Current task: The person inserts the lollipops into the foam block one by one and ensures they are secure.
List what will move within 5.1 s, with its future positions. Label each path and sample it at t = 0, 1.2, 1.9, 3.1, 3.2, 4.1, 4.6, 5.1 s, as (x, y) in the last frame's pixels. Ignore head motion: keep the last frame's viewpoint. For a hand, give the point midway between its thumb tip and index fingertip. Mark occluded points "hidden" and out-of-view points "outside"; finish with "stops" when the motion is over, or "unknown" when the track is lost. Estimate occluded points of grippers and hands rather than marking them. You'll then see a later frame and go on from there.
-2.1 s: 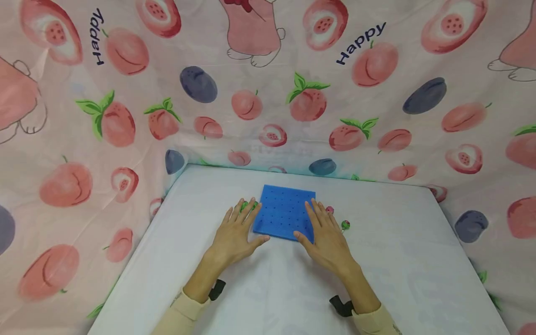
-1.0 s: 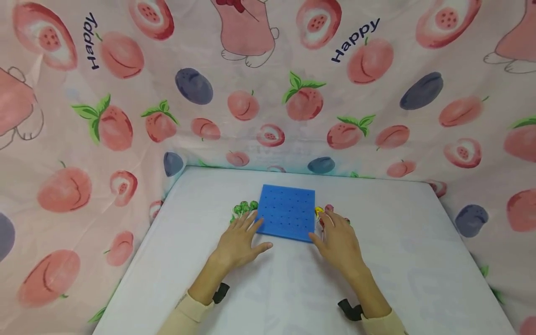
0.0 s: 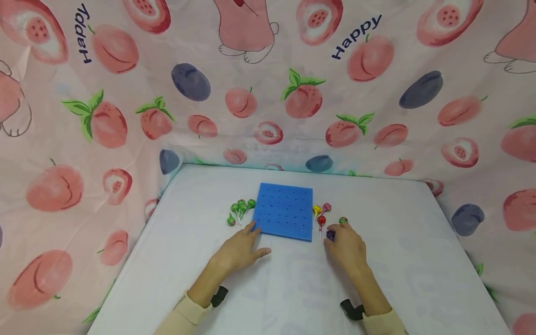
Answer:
purple lollipop: (331, 235) (328, 224) (325, 214) (320, 198) (319, 197) (313, 187) (311, 186) (309, 185)
right hand: (329, 234) (325, 224) (322, 212) (319, 197) (318, 196) (313, 186) (310, 185) (309, 184)

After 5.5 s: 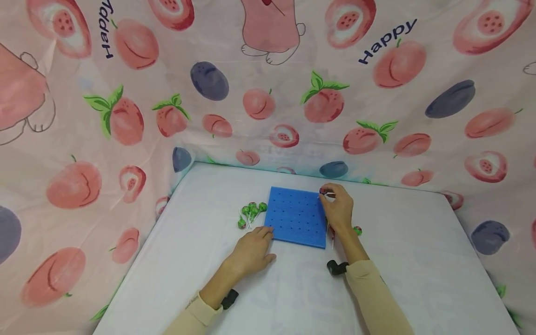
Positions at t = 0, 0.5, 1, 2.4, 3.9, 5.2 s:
yellow lollipop: (330, 218) (330, 218) (330, 218) (329, 216) (330, 216) (331, 205)
right hand: (322, 191) (319, 191) (323, 186) (329, 214) (329, 216) (330, 204)

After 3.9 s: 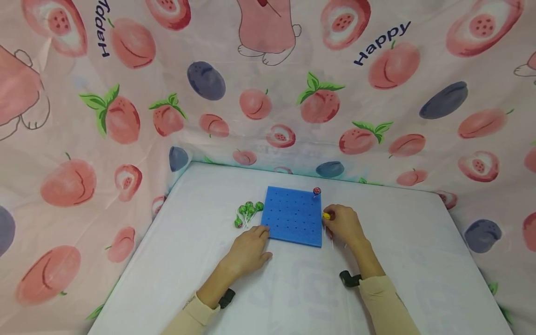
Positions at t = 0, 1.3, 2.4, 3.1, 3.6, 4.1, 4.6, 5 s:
yellow lollipop: (326, 216) (327, 205) (317, 197) (313, 192) (310, 189) stops
right hand: (325, 216) (326, 204) (316, 196) (312, 190) (309, 188) stops

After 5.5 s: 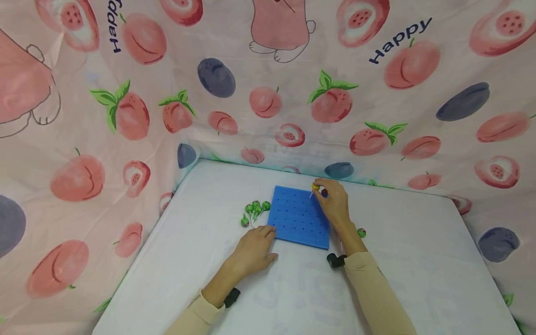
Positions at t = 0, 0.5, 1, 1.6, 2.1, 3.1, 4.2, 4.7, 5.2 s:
pink lollipop: hidden hidden hidden hidden (343, 218) (343, 216) (347, 211) (350, 205) (347, 200)
right hand: (314, 187) (311, 191) (314, 189) (329, 192) (339, 200) (343, 214) (346, 209) (349, 204) (346, 199)

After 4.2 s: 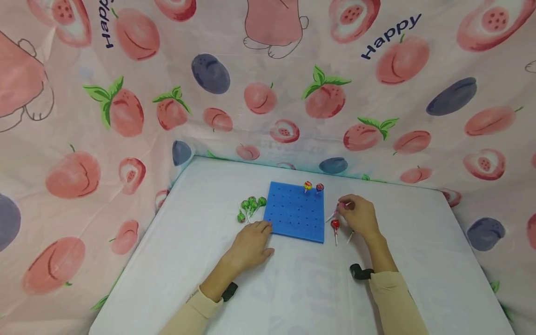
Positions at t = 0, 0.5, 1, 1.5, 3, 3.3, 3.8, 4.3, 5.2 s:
pink lollipop: (341, 206) (344, 200) (342, 195) (336, 190) (313, 188) (310, 187) (307, 187) (303, 187) (301, 189)
right hand: (340, 204) (344, 198) (340, 194) (335, 190) (312, 187) (309, 187) (306, 187) (303, 187) (300, 190)

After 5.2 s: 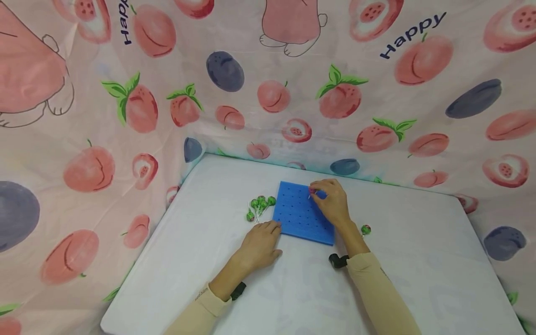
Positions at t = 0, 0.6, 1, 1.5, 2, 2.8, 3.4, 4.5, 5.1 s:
red lollipop: (346, 226) (346, 226) (346, 226) (346, 226) (346, 226) (346, 226) (348, 226) (350, 218) (346, 208)
right hand: (311, 191) (313, 192) (323, 193) (338, 200) (344, 208) (347, 224) (347, 226) (348, 217) (345, 207)

